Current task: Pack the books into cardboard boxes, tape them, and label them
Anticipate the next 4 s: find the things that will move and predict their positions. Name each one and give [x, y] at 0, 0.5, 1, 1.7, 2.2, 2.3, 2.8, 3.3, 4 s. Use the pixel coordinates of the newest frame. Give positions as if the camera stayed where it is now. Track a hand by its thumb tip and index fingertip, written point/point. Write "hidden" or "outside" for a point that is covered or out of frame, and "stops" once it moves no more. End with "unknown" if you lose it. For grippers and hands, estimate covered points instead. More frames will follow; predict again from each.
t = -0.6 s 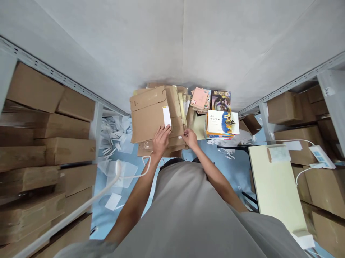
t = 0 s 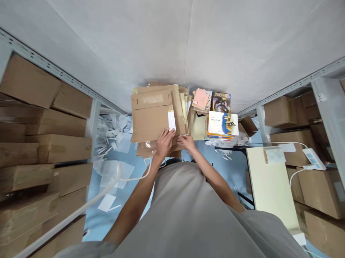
small brown cardboard box with white labels: [179, 113] [177, 110] [198, 101] [279, 182] [305, 204] [304, 204] [299, 203] [307, 207] [316, 212]
large flattened cardboard box with white label: [153, 116] [151, 114] [149, 108] [184, 128] hidden hidden hidden hidden hidden
left hand: [173, 136]/[177, 132] [168, 133]/[173, 129] [170, 131]/[174, 124] [265, 147]/[262, 138] [298, 176]/[291, 169] [300, 179]/[292, 174] [309, 189]/[296, 184] [297, 190]/[290, 181] [308, 195]/[294, 186]
right hand: [177, 135]/[179, 138] [171, 131]/[172, 132] [216, 126]/[217, 123] [302, 218]/[293, 211] [316, 233]/[309, 226] [310, 228]/[302, 220] [303, 222]/[289, 213] [325, 229]/[310, 218] [328, 242]/[311, 226]

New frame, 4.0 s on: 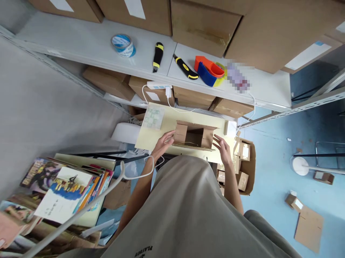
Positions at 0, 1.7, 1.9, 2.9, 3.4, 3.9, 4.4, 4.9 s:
small brown cardboard box with white labels: [194, 136] [193, 139] [193, 138] [188, 130] stops
blue and orange tape dispenser: [210, 71] [210, 71] [210, 71] [210, 71] [210, 71] [210, 69] [205, 124] [199, 133]
left hand: [175, 139]/[176, 132] [179, 133]/[180, 129] [178, 131]/[182, 129] [174, 121]/[175, 123] [179, 120]/[175, 114] [202, 101]/[195, 108] [198, 134]/[197, 133] [196, 145]/[198, 145]
right hand: [220, 140]/[213, 136] [210, 137]/[206, 137] [211, 136]/[200, 139] [204, 127]/[200, 128] [203, 124]/[205, 122] [206, 74]/[207, 70] [201, 128]/[205, 129] [195, 137]/[201, 139]

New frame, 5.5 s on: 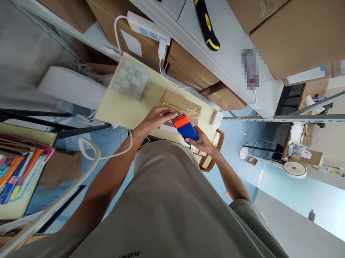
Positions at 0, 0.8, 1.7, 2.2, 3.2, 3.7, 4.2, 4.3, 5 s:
small brown cardboard box with white labels: [181, 109] [181, 108] [175, 104] [174, 109] [177, 117] [178, 118] [174, 116] [174, 116] [184, 119]
blue and orange tape dispenser: [185, 128] [187, 130] [179, 124] [196, 112] [193, 115] [226, 127] [209, 125] [205, 124] [217, 118]
left hand: [179, 113]/[176, 114] [175, 109]/[177, 122] [171, 111]/[166, 116] [159, 96]/[155, 101] [169, 107]/[163, 106] [167, 108]/[162, 107] [166, 106]/[160, 106] [166, 106]/[160, 105] [197, 108]/[195, 105]
right hand: [184, 139]/[190, 134] [187, 141]/[192, 135] [175, 129]/[187, 130] [192, 116]/[203, 121] [190, 120]/[194, 119] [224, 131]/[229, 133] [205, 129]/[209, 126] [201, 128]/[205, 126] [215, 120]/[214, 122]

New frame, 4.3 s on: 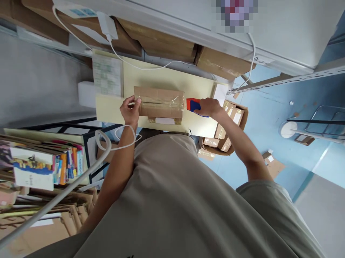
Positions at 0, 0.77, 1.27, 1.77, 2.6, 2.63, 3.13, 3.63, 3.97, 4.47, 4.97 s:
small brown cardboard box with white labels: [159, 105] [162, 107] [162, 107] [159, 108] [157, 90] [158, 91] [156, 101] [150, 105] [151, 110] [147, 103] [148, 101]
blue and orange tape dispenser: [197, 107] [194, 99] outside outside stops
left hand: [140, 96]/[136, 96] [152, 94]/[155, 89] [145, 46]/[147, 12] [145, 100]/[139, 96] [133, 116]/[137, 107] [134, 116]/[138, 108] [130, 93]/[139, 92] [128, 105]/[128, 99] [136, 110]/[130, 106] [115, 97]/[119, 104] [111, 74]/[106, 80]
right hand: [192, 113]/[199, 109] [189, 103]/[195, 106] outside [172, 99]/[192, 91] [177, 124]/[178, 115] [178, 125]/[177, 117] [182, 107]/[178, 106] [175, 109]/[174, 113] [162, 116]/[174, 113] [174, 108]/[173, 115] [165, 109]/[174, 109]

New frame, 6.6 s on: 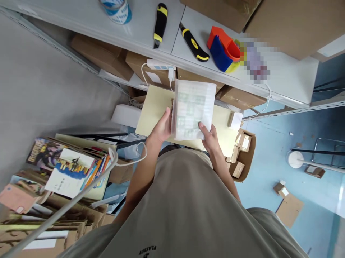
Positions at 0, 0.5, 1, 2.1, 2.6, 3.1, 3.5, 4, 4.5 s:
small brown cardboard box with white labels: hidden [205, 116] [192, 125] [190, 121] [187, 119] [188, 121] [188, 120] [194, 121] [193, 119]
green-patterned book in white foam wrap: [194, 110] [186, 104] [199, 107] [192, 123] [187, 118] hidden hidden hidden hidden
left hand: [173, 106]/[180, 110] [176, 106]/[172, 108] [186, 113]/[185, 104] [184, 118]/[188, 115] [177, 126]/[176, 114] [174, 120]/[177, 111] [172, 115]/[173, 114] [178, 115]/[180, 113] [197, 85]/[202, 84]
right hand: [201, 121]/[196, 120] [196, 120]/[188, 120] [205, 125]/[203, 122] [207, 123]/[209, 116] [195, 130]/[199, 123] [202, 126]/[205, 118] [204, 124]/[202, 124] [211, 118]/[209, 117] [218, 42]/[221, 46]

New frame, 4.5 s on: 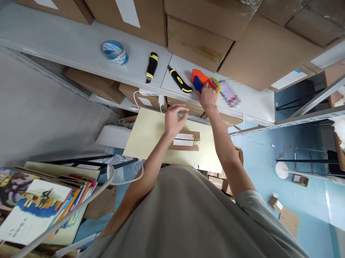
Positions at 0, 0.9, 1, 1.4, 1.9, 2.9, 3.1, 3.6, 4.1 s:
blue and orange tape dispenser: [204, 82] [184, 141] [182, 143] [179, 152] [180, 152] [187, 138] [188, 139] [194, 139] [215, 142]
left hand: [183, 111]/[188, 111] [179, 150]/[177, 146] [174, 146]/[172, 141] [172, 140]/[173, 143] [173, 144]/[173, 146] [166, 136]/[167, 140] [167, 137]/[165, 139] [170, 138]/[167, 137] [171, 136]/[168, 138]
right hand: [198, 79]/[202, 81] [180, 147]/[182, 148] [180, 150]/[181, 149] [178, 161]/[182, 158] [179, 159]/[186, 157] [183, 141]/[193, 143] [184, 142]/[194, 144] [189, 144]/[198, 144] [211, 147]/[218, 145]

